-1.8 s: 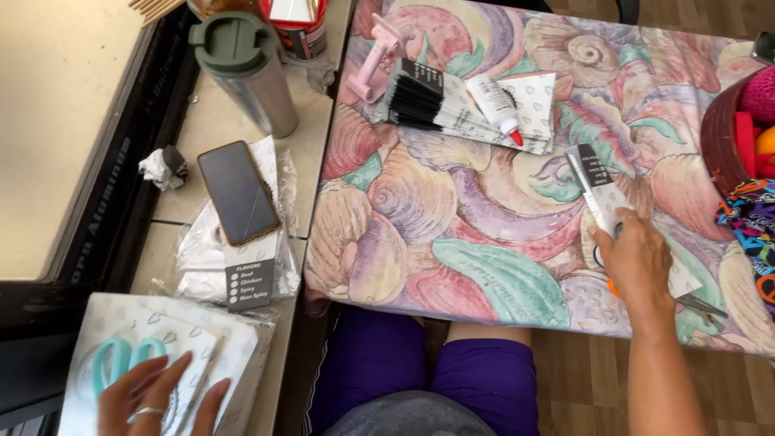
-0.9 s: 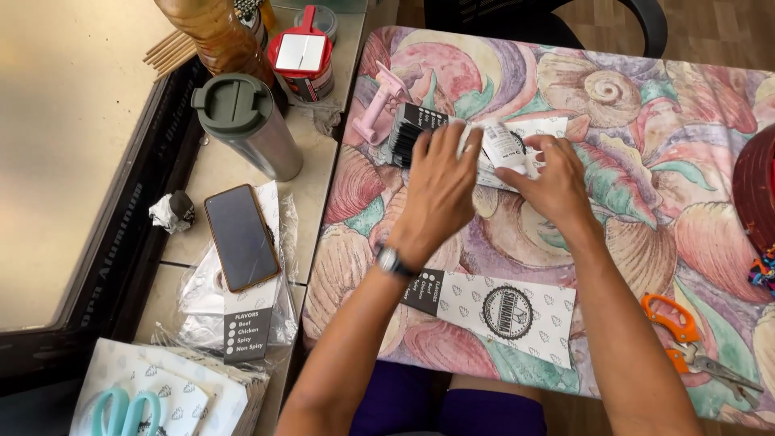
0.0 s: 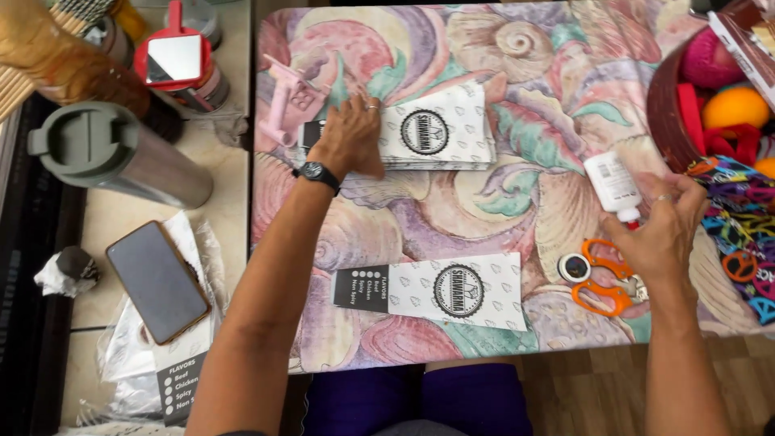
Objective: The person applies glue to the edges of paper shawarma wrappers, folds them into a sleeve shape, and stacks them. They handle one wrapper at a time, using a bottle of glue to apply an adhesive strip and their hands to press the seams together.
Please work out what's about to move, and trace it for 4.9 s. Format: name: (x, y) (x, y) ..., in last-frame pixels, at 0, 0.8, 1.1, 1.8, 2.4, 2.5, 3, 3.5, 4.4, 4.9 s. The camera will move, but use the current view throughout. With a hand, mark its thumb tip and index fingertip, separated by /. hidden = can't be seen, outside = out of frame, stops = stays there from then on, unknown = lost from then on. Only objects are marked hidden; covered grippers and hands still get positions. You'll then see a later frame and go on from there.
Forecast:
white glue bottle with red tip: (613, 185) (625, 211) stops
orange-handled scissors: (620, 285) (620, 285) (620, 285) (620, 285) (620, 285) (620, 285) (620, 285) (646, 274) (438, 185) (372, 200)
stack of folded shawarma wrappers: (406, 131) (449, 173) (499, 259) (441, 290) (438, 294) (438, 294) (438, 302) (457, 230) (434, 238) (450, 230)
left hand: (373, 165)/(373, 100) (389, 195)/(413, 122) (416, 316)/(443, 216) (398, 320)/(424, 241) (399, 305)/(421, 239) (402, 297)/(425, 243) (394, 321)/(434, 254) (417, 257)/(440, 185) (440, 273)/(448, 239) (440, 269)/(443, 243)
right hand: (608, 218)/(642, 176) (607, 241)/(625, 219) (602, 284)/(571, 242) (488, 355)/(496, 291) (483, 356)/(510, 268) (523, 322)/(547, 248) (500, 308)/(521, 253) (625, 253)/(646, 232) (446, 185)/(427, 182) (410, 198)/(382, 199)

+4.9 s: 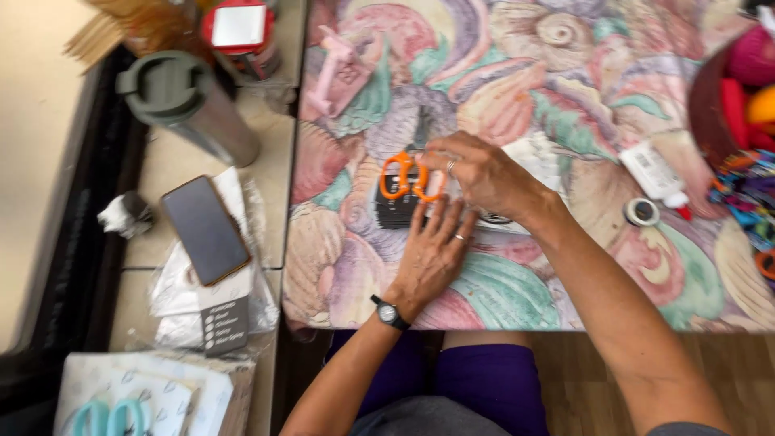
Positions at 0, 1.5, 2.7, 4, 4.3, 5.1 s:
white glue bottle with red tip: (654, 174) (654, 174) (691, 215) (574, 326) (499, 323) (483, 334)
left hand: (472, 239)/(477, 213) (449, 308)/(459, 291) (436, 280)/(431, 284) (430, 268)/(417, 275) (429, 263)/(422, 266) (430, 267)/(423, 271)
right hand: (449, 166)/(423, 164) (581, 284)/(578, 289) (657, 208)/(682, 199) (564, 325)/(598, 310) (498, 320)/(526, 307) (504, 325)/(524, 307)

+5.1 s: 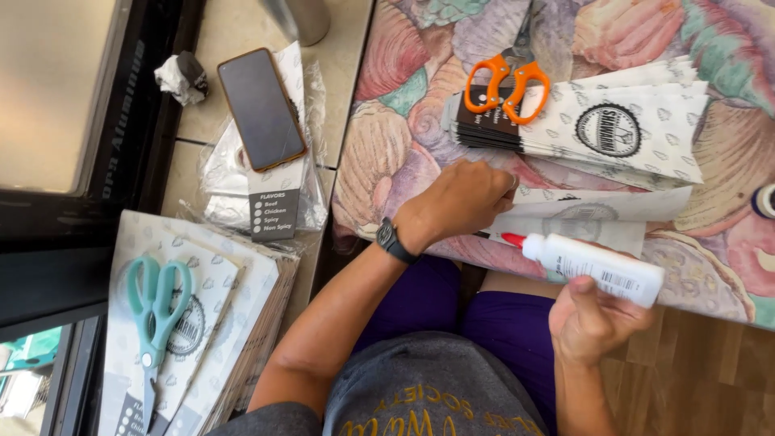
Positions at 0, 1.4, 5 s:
white glue bottle with red tip: (593, 269) (621, 310) hidden
smartphone in orange case: (262, 109) (262, 109) (248, 83)
printed paper shawarma wrapper: (557, 218) (547, 217) (396, 131)
left hand: (501, 198)/(491, 200) (513, 274)/(519, 237) (293, 125)/(219, 102)
right hand: (583, 273)/(612, 259) (648, 317)/(644, 269) unknown

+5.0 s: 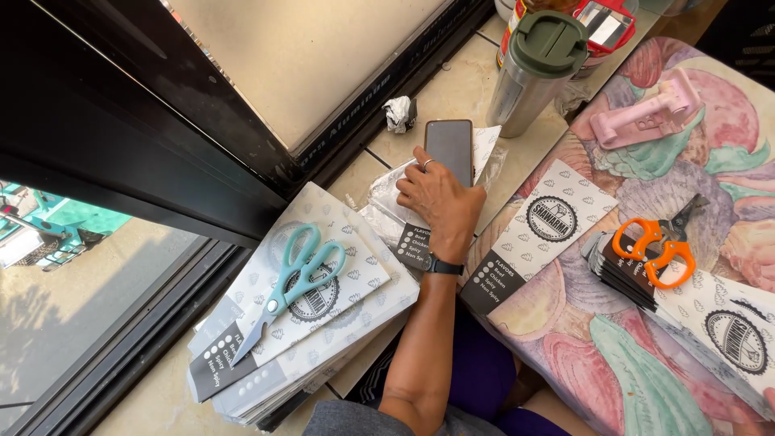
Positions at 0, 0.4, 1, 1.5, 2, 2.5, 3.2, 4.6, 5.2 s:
white glue bottle with red tip: hidden hidden hidden hidden hidden outside outside (636, 411) outside
smartphone in orange case: (448, 153) (448, 159) (467, 149) (484, 163) (466, 166) (463, 185) stops
printed paper shawarma wrapper: hidden hidden hidden hidden (707, 343) (661, 397) stops
left hand: (463, 198)/(420, 155) (468, 198)/(414, 153) (473, 208)/(429, 147) (478, 221)/(450, 158) (473, 213)/(438, 166) (626, 358)/(656, 352) (628, 398)/(621, 390) (645, 375)/(629, 369) (608, 422)/(632, 402)

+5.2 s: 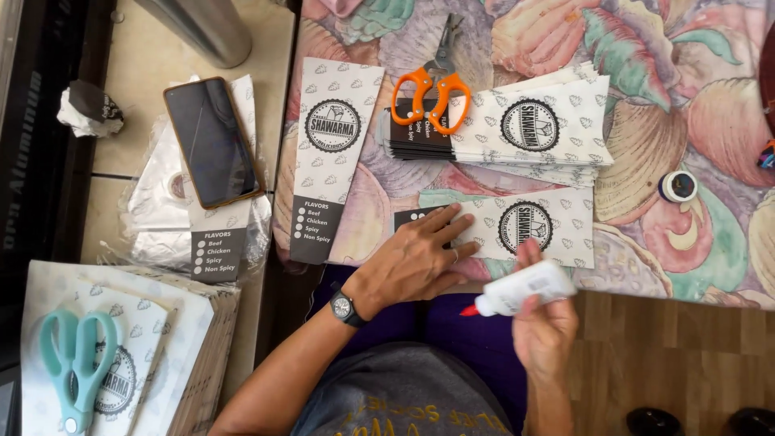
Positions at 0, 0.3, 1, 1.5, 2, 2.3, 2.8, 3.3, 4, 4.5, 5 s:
white glue bottle with red tip: (526, 289) (582, 299) (659, 248) (662, 249) (662, 249) (666, 252) (676, 294) (664, 282) (529, 263) (496, 260) (549, 297)
printed paper shawarma wrapper: (499, 228) (500, 230) (487, 258) (324, 161) stops
printed paper shawarma wrapper: hidden hidden hidden (508, 139) (493, 228) (494, 228) (501, 229) (499, 228) (500, 224) (507, 228) (495, 230)
left hand: (464, 275)/(475, 245) (456, 282)/(474, 242) (441, 274)/(477, 249) (298, 185)/(282, 166) (461, 259)/(465, 238) (451, 248)/(467, 240) (445, 224)/(442, 247) (459, 240)/(450, 248) (467, 207)/(458, 206) (468, 216)/(455, 212) (456, 278)/(475, 255)
right hand: (528, 296)/(540, 253) (587, 306)/(602, 266) (670, 228)/(714, 210) (522, 164)/(509, 160) (587, 250)/(582, 243) (646, 258)/(670, 254) (659, 295)/(710, 292) (651, 283)/(694, 286) (520, 268)/(552, 260) (492, 273)/(519, 253) (560, 298)/(561, 259)

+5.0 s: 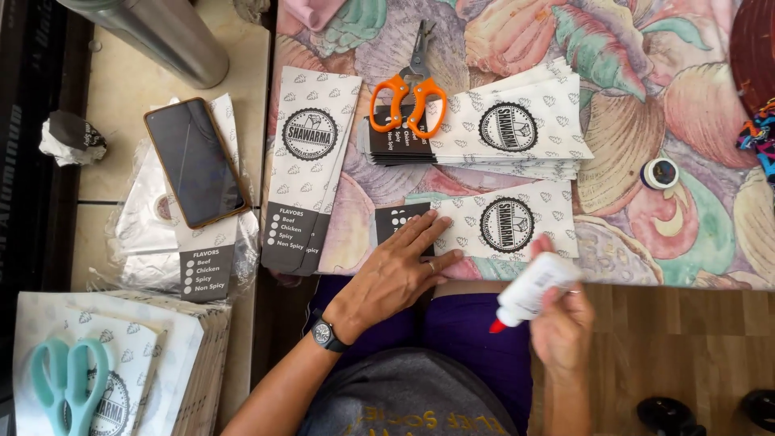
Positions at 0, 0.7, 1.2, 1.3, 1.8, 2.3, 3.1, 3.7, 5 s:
white glue bottle with red tip: (536, 288) (568, 290) (609, 286) (642, 280) (655, 296) (654, 286) (449, 258) (483, 292) (618, 288)
printed paper shawarma wrapper: (481, 225) (354, 169) (312, 163) stops
printed paper shawarma wrapper: hidden (482, 226) (482, 226) (481, 225) (483, 225) (486, 227) (488, 224) (484, 228) (341, 168)
left hand: (444, 275)/(461, 251) (316, 222)/(302, 196) (350, 210)/(360, 201) (427, 245)/(440, 221) (446, 243)/(446, 236) (442, 221)/(437, 219) (443, 215)/(434, 216) (456, 281)/(468, 245) (302, 192)/(275, 169)
right hand: (549, 288)/(548, 249) (586, 288)/(573, 251) (638, 291)/(628, 247) (668, 292)/(668, 263) (647, 302)/(689, 294) (648, 286)/(683, 287) (442, 267)/(466, 249) (494, 300)/(492, 257) (634, 287)/(639, 263)

